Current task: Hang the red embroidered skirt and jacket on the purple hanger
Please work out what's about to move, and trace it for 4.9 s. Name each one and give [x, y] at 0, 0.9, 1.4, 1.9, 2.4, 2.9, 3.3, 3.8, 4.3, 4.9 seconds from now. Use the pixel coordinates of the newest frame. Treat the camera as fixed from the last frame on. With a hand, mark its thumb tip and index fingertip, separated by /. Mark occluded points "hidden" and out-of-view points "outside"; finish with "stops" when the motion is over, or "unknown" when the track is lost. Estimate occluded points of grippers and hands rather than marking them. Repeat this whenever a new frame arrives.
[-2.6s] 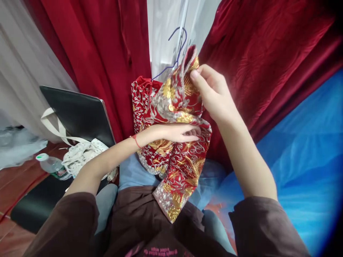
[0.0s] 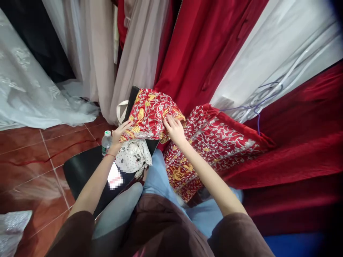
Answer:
red and gold embroidered jacket: [153, 116] [160, 117] stops
red embroidered skirt: [209, 146] [205, 157] [215, 160] [213, 159] [207, 160] stops
left hand: [132, 132]/[132, 122] [215, 109]/[215, 101] [221, 114]/[214, 116] [218, 117]/[215, 118] [215, 120]/[216, 119] [218, 120]/[218, 119] [216, 119]/[219, 119] stops
right hand: [169, 124]/[162, 119] [214, 131]/[211, 131] [205, 133]/[201, 135] unknown

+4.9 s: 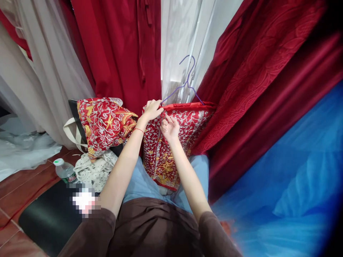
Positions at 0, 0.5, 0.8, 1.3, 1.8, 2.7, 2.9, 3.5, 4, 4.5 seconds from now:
red embroidered skirt: [170, 146] [171, 145] [172, 142] [172, 142] [169, 144] [171, 146] [169, 144] [174, 145] [171, 145] [175, 140]
left hand: [161, 109]/[164, 105] [161, 110]/[164, 105] [161, 111]/[164, 105] [158, 111]/[164, 105] [164, 109]/[164, 106] [167, 105]/[164, 106] [165, 102]/[163, 105] [165, 104]/[164, 106] [169, 106]/[162, 106] [172, 107]/[164, 106]
right hand: [171, 114]/[166, 115] [169, 119]/[163, 123] [165, 133]/[162, 141] [164, 145]/[165, 146] [163, 117]/[164, 119] [162, 119]/[163, 122] [162, 113]/[166, 117] [159, 122]/[161, 128] [162, 116]/[163, 122] [161, 133]/[161, 138]

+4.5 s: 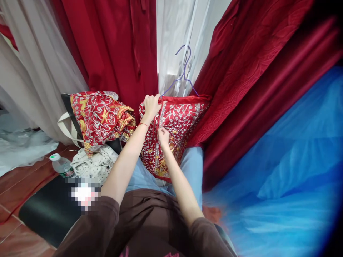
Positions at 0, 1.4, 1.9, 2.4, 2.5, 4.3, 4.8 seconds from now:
red embroidered skirt: [171, 133] [168, 137] [168, 142] [167, 146] [167, 149] [153, 137] [105, 65]
left hand: [167, 100]/[159, 99] [136, 99]/[141, 98] [145, 112]/[145, 107] [151, 128]/[148, 122] [151, 134]/[150, 125] [150, 97]/[148, 94] unknown
right hand: [157, 127]/[157, 132] [208, 107]/[208, 104] [207, 124]/[208, 125] [194, 129]/[199, 134] [194, 130]/[200, 135] [156, 140]/[155, 142] [136, 94]/[132, 91]

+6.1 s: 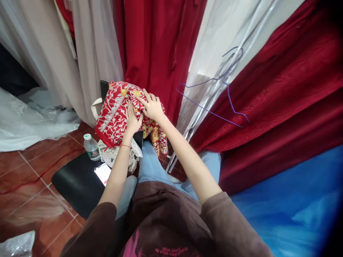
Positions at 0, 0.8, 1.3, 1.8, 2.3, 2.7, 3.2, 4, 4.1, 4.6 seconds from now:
red embroidered skirt: [126, 111] [132, 111] [182, 113] [192, 151] [203, 150] [200, 151] [200, 151] [201, 148] [202, 146] [199, 146]
left hand: [142, 113]/[132, 102] [100, 117]/[100, 112] [199, 92]/[203, 88] [185, 136]/[179, 135] [198, 123]/[195, 125] [196, 119]/[197, 118] [195, 120]/[195, 121] [195, 122]/[195, 122] [196, 123]/[196, 123] [194, 122]/[193, 122]
right hand: [144, 108]/[137, 95] [142, 104]/[141, 92] [191, 99]/[198, 79] [204, 146]/[202, 146] [222, 144]/[229, 131] [232, 143]/[228, 145] [245, 140]/[238, 139] [253, 122]/[249, 121] [255, 115]/[251, 115] [230, 105]/[227, 104]

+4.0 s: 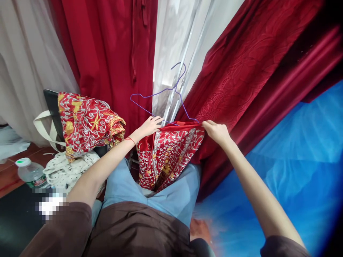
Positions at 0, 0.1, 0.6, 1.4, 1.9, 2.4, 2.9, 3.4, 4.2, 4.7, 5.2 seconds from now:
red embroidered skirt: [167, 155] [167, 153] [164, 153] [163, 150] [156, 150] [159, 148] [162, 148] [159, 149] [161, 151] stops
left hand: [159, 129]/[160, 130] [160, 130]/[161, 130] [158, 130]/[157, 130] [138, 107]/[134, 110] [122, 93]/[117, 96] [145, 92]/[145, 93] [144, 95]/[144, 98] [141, 96]/[140, 100] [146, 98]/[145, 97] [147, 100]/[146, 100] [147, 102]/[147, 101]
right hand: [203, 126]/[201, 125] [203, 121]/[201, 120] [183, 112]/[182, 111] [186, 113]/[184, 112] [182, 114]/[181, 113] [191, 115]/[191, 110] [197, 112]/[196, 114] [195, 113]/[199, 120] [162, 120]/[167, 119] [165, 136]/[168, 135] unknown

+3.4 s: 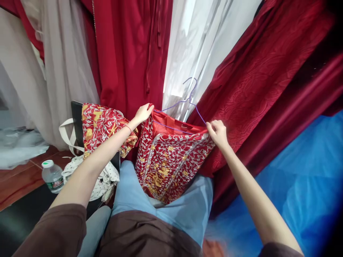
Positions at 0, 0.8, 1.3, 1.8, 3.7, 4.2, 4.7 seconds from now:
left hand: [153, 106]/[152, 110] [158, 108]/[157, 107] [159, 110]/[158, 110] [159, 111]/[158, 110] [164, 116]/[163, 116] [171, 120]/[164, 115] [165, 116]/[161, 111]
right hand: [206, 123]/[210, 130] [172, 129]/[177, 128] [175, 145]/[178, 143] unknown

